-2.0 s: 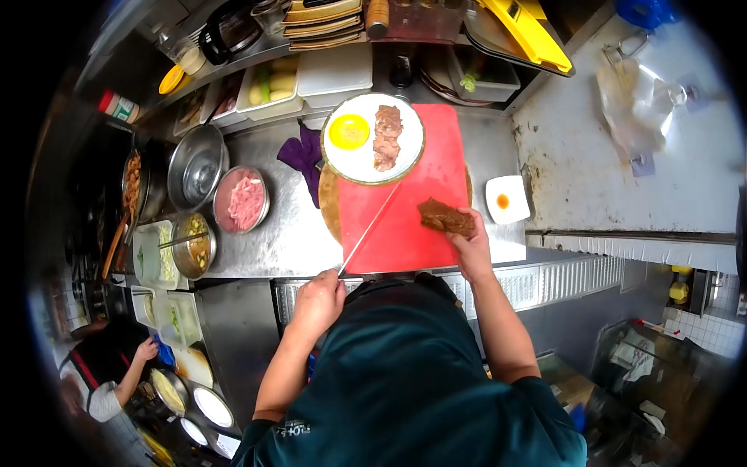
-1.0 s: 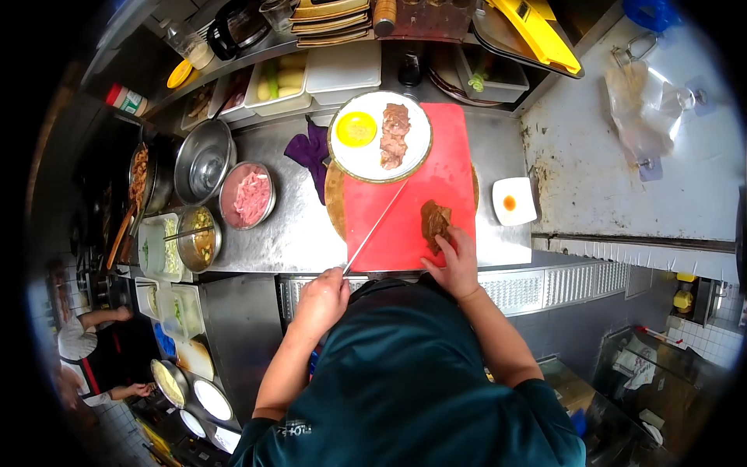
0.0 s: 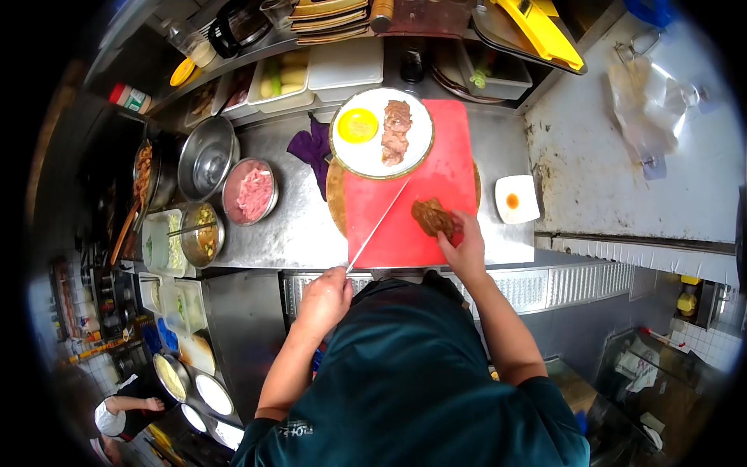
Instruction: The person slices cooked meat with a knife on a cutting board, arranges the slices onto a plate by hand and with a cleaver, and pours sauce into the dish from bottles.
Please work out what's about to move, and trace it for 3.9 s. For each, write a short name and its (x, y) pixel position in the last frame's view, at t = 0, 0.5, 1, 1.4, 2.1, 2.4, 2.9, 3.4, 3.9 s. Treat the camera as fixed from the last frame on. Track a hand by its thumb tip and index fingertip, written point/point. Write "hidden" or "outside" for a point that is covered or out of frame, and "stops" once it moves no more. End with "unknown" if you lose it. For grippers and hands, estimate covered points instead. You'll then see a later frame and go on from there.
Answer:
steel cleaver: (373, 231) (373, 232) (373, 231) (374, 231) (395, 222) (418, 220) (409, 219) (409, 226) (400, 234)
left hand: (349, 282)/(342, 278) (347, 283)/(344, 272) (348, 281)/(343, 273) (349, 282)/(345, 272) (358, 287)/(369, 250) (373, 284)/(392, 246) (371, 280)/(387, 243) (370, 282)/(386, 247) (366, 286)/(384, 250)
right hand: (439, 235)/(452, 209) (431, 236)/(443, 218) (430, 244)/(443, 207) (441, 232)/(450, 211) (438, 237)/(441, 217) (435, 237)/(440, 216) (432, 234)/(437, 213) (432, 235)/(440, 217) (430, 236)/(432, 216)

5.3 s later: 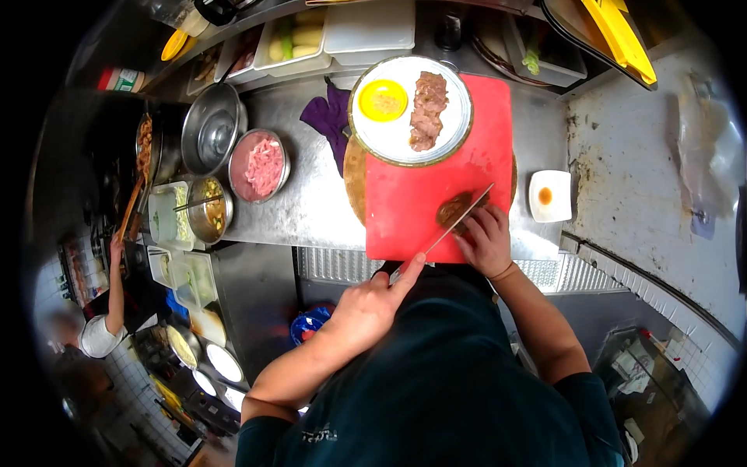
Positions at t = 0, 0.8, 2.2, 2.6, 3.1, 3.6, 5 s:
steel cleaver: (447, 230) (461, 206) (428, 241) (404, 228) (380, 224) (386, 225) (409, 224)
large chunk of cooked meat: (462, 211) (462, 211) (496, 222) (552, 194) stops
small piece of cooked meat: hidden hidden (448, 201) (449, 200) (449, 200) (461, 213) (459, 209)
left hand: (386, 296)/(418, 254) (398, 275)/(433, 229) (371, 302)/(397, 269) (364, 301)/(376, 271) (358, 297)/(361, 266) (361, 295)/(366, 262) (373, 292)/(385, 254)
right hand: (459, 237)/(465, 217) (458, 238)/(465, 218) (498, 235)/(501, 215) (545, 202)/(561, 189) (482, 197)/(473, 179) (485, 232)/(478, 222) (459, 208)/(461, 193)

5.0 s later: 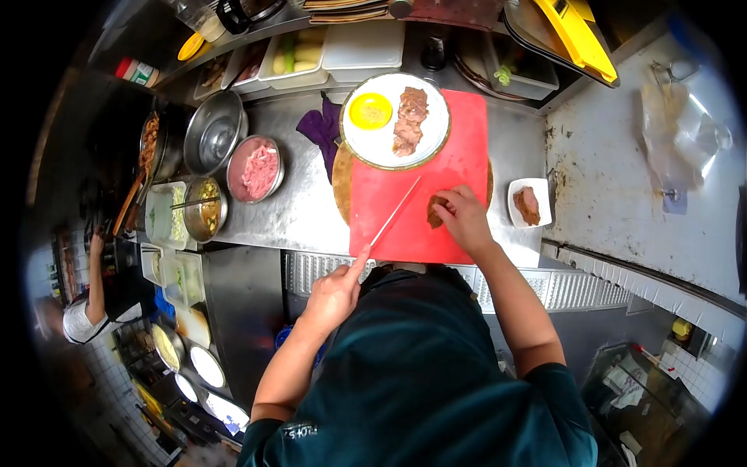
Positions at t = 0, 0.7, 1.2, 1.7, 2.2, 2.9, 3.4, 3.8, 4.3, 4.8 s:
steel cleaver: (389, 219) (390, 224) (414, 233) (423, 251) (425, 248) (424, 236) (423, 232) (440, 209) (426, 231) (418, 244)
left hand: (354, 284)/(366, 246) (352, 284)/(363, 247) (370, 295)/(397, 261) (390, 318)/(417, 282) (392, 320)/(416, 281) (384, 305)/(415, 267) (383, 296)/(414, 261) (399, 260)/(429, 224) (383, 292)/(414, 254) (379, 312)/(409, 275)
right hand: (437, 208)/(439, 195) (453, 216)/(443, 207) (443, 227)/(436, 217) (445, 226)/(433, 213) (449, 228)/(434, 212) (447, 229)/(436, 212) (444, 231)/(435, 215) (441, 230)/(436, 217) stops

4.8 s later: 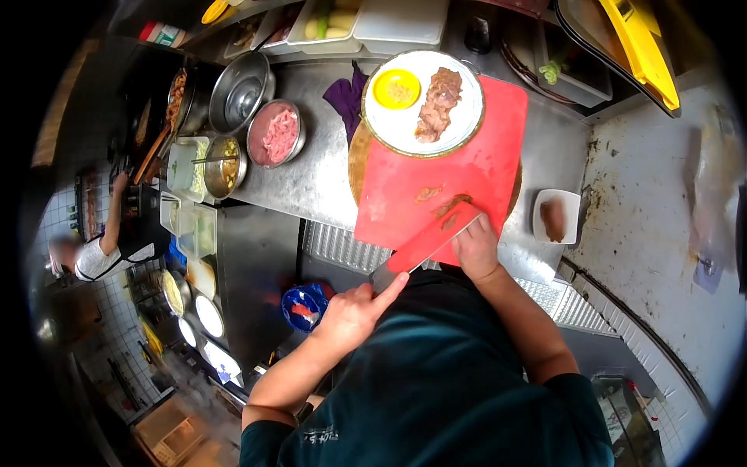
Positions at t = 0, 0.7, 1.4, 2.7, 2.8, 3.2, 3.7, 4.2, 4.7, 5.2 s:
steel cleaver: (423, 243) (448, 217) (433, 239) (434, 195) (434, 197) (436, 238) (434, 236) (435, 234) (453, 209) (438, 237)
left hand: (368, 305)/(404, 275) (395, 271)/(429, 239) (379, 301)/(415, 271) (396, 243)/(409, 202) (398, 244)/(412, 204) (386, 302)/(416, 268) (385, 304)/(417, 267) (386, 301)/(420, 264) (409, 260)/(431, 223) (388, 305)/(422, 268)

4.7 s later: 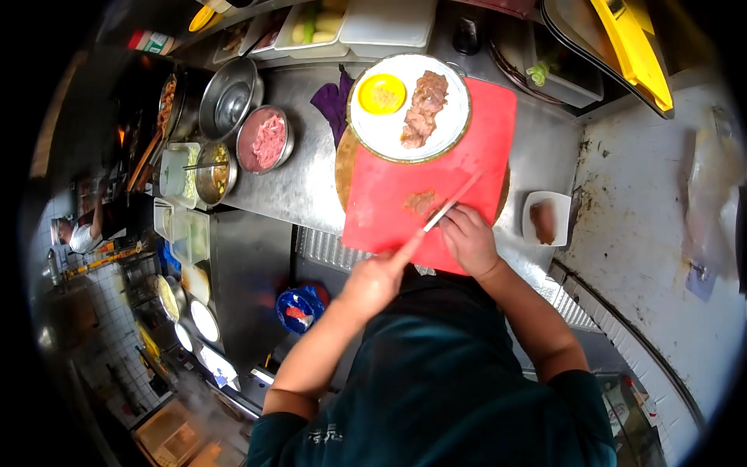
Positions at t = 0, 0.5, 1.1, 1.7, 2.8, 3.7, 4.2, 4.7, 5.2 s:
steel cleaver: (439, 215) (423, 246) (427, 237) (422, 220) (432, 233) (425, 243) (428, 215) (430, 251) (429, 248)
left hand: (395, 266)/(416, 229) (375, 312)/(407, 275) (381, 304)/(411, 266) (381, 277)/(399, 240) (382, 299)/(416, 263) (381, 300)/(407, 268) (393, 267)/(410, 230) (380, 299)/(405, 269) (376, 304)/(402, 269)

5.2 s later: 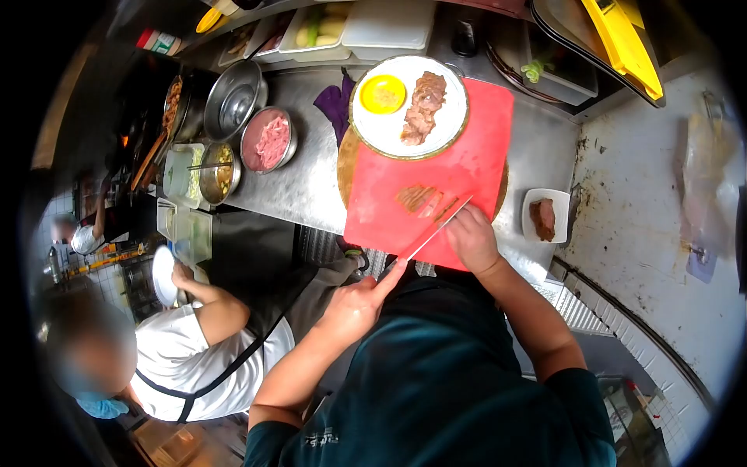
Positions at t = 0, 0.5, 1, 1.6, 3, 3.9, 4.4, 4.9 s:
steel cleaver: (428, 237) (431, 217) (329, 219) (314, 172) (321, 142) stops
thin slice of cooked meat: hidden hidden hidden hidden (459, 181) (456, 155) (450, 140) (451, 128)
thin slice of cooked meat: hidden hidden (443, 199) (443, 199) (409, 129) hidden hidden hidden
left hand: (376, 298)/(402, 262) (385, 272)/(399, 235) (339, 266)/(322, 241) (325, 209)/(317, 187) (403, 127)/(402, 123) (414, 102)/(418, 96) (407, 112)/(419, 99) (403, 111)/(416, 100)
right hand: (451, 228)/(444, 213) (458, 232)/(455, 219) (459, 224)/(457, 214) (462, 225)/(462, 221) (459, 186)/(461, 180) (448, 154)/(450, 148) (452, 149)/(458, 143) (444, 133)/(449, 127)

